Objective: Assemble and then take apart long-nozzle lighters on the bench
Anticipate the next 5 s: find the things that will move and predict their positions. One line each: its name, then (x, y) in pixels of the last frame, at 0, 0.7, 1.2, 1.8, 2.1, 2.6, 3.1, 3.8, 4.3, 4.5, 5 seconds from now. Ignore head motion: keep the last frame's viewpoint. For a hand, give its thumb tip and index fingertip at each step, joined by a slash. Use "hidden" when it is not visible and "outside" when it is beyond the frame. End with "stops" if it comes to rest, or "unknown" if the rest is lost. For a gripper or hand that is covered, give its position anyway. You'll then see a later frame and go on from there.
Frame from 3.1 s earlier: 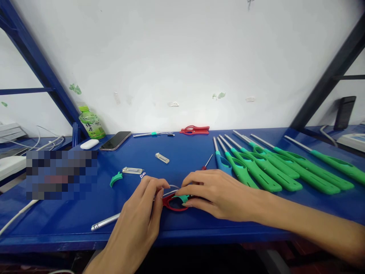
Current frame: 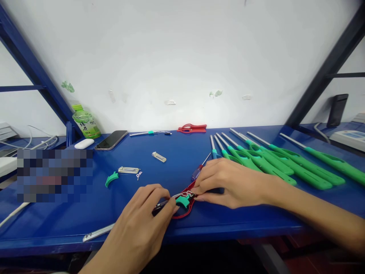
metal nozzle tube with green collar: (112, 226) (107, 225) (157, 199) (139, 206) (140, 205) (111, 211) (112, 211) (112, 210) (110, 212) stops
left hand: (167, 206)/(178, 204) (168, 207)/(176, 189) (152, 203)/(161, 196) (150, 204)/(163, 198) (148, 204)/(163, 198) (147, 203)/(173, 191) (148, 202)/(173, 192) (148, 203)/(176, 191) (152, 201)/(173, 193) stops
right hand: (197, 202)/(192, 202) (194, 210)/(182, 193) (191, 209)/(182, 196) (190, 210)/(179, 195) (191, 210)/(177, 192) (191, 208)/(179, 193) (189, 210)/(175, 191) (190, 212)/(173, 192) (191, 206)/(178, 197) (190, 203)/(181, 198) (190, 203)/(183, 199)

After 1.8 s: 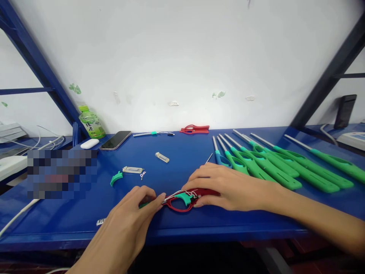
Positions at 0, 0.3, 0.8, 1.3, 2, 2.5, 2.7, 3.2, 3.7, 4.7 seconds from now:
metal nozzle tube with green collar: (143, 205) (144, 204) (116, 210) (117, 209) (117, 208) (115, 210) (115, 211) (115, 211) (115, 211) (138, 204)
left hand: (155, 204)/(167, 198) (152, 203)/(167, 197) (151, 202)/(177, 191) (152, 201)/(176, 192) (152, 203)/(179, 191) (156, 201)/(177, 193) (154, 200)/(177, 195) (155, 200)/(177, 196) (156, 200)/(177, 194) (123, 170)/(129, 161)
right hand: (194, 210)/(182, 195) (194, 210)/(181, 192) (195, 208)/(182, 193) (193, 210)/(178, 191) (194, 212)/(177, 192) (195, 207)/(182, 197) (194, 203)/(185, 198) (194, 204)/(187, 199) (193, 205)/(187, 193) (196, 182)/(190, 181)

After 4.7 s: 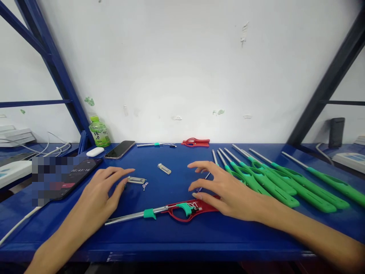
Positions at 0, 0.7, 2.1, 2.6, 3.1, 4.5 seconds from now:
clear plastic fuel tank: (164, 168) (168, 167) (186, 187) (188, 187) (188, 187) (187, 194)
small white plastic lever: (145, 184) (145, 184) (171, 182) (179, 188) (179, 189) (182, 197)
left hand: (128, 179)/(134, 171) (143, 183)/(145, 187) (175, 172)/(170, 183) (182, 183)/(176, 191) (182, 181)/(176, 190) (175, 194)/(179, 208)
right hand: (197, 195)/(192, 194) (166, 171)/(165, 164) (181, 194)/(178, 186) (182, 193)/(181, 188) (183, 193)/(180, 188) (192, 190)/(181, 196)

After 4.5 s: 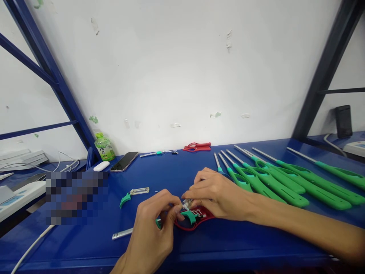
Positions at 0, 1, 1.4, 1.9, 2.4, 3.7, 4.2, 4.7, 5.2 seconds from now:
metal nozzle tube with green collar: (130, 231) (138, 228) (142, 226) stops
clear plastic fuel tank: (190, 202) (200, 183) (204, 201) (206, 212) (208, 207) (200, 195) stops
small white plastic lever: (185, 205) (195, 185) (201, 205) (203, 218) (207, 214) (195, 198) (196, 200) stops
left hand: (177, 203)/(182, 217) (185, 205)/(196, 204) (187, 215)/(196, 222) (187, 212)/(196, 205) (189, 205)/(193, 211) (186, 205)/(192, 207) stops
right hand: (194, 198)/(184, 205) (203, 193)/(197, 191) (203, 207)/(204, 209) (205, 202)/(207, 213) (203, 200)/(200, 208) (198, 199)/(207, 204) stops

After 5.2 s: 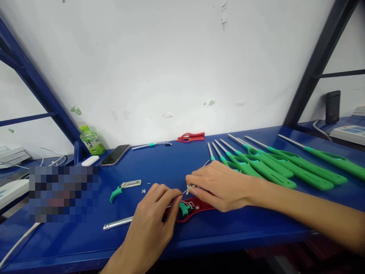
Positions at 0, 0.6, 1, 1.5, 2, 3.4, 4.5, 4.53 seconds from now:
clear plastic fuel tank: (193, 187) (191, 190) (190, 192) (190, 194) (189, 195) (190, 196) (191, 192) (191, 192)
right hand: (190, 191)/(198, 194) (191, 193)/(194, 196) (190, 195)/(193, 195) (190, 196)/(190, 194) (190, 199)/(191, 197) (188, 203)/(187, 194) (189, 197)/(184, 188) (189, 197)/(184, 189)

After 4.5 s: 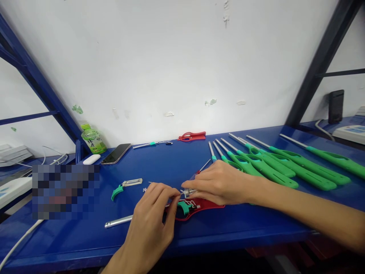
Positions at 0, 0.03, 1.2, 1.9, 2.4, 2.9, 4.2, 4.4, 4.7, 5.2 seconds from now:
clear plastic fuel tank: (192, 191) (192, 191) (206, 187) (206, 193) (202, 198) stops
small white plastic lever: (186, 193) (186, 193) (194, 194) (197, 201) stops
left hand: (175, 195)/(181, 199) (175, 195)/(181, 199) (174, 205)/(180, 204) (175, 206)/(180, 208) (177, 205)/(186, 205) (176, 205)/(186, 203) (165, 210)/(197, 202) (171, 208)/(198, 202) (170, 208)/(196, 202) (170, 208)/(192, 203)
right hand: (190, 196)/(185, 187) (190, 196)/(185, 187) (195, 196)/(198, 195) (198, 203)/(201, 202) (202, 200)/(198, 204) (209, 202)/(198, 203) (209, 204)/(202, 205) (209, 203)/(201, 205) (209, 201)/(201, 205) (207, 200)/(200, 204)

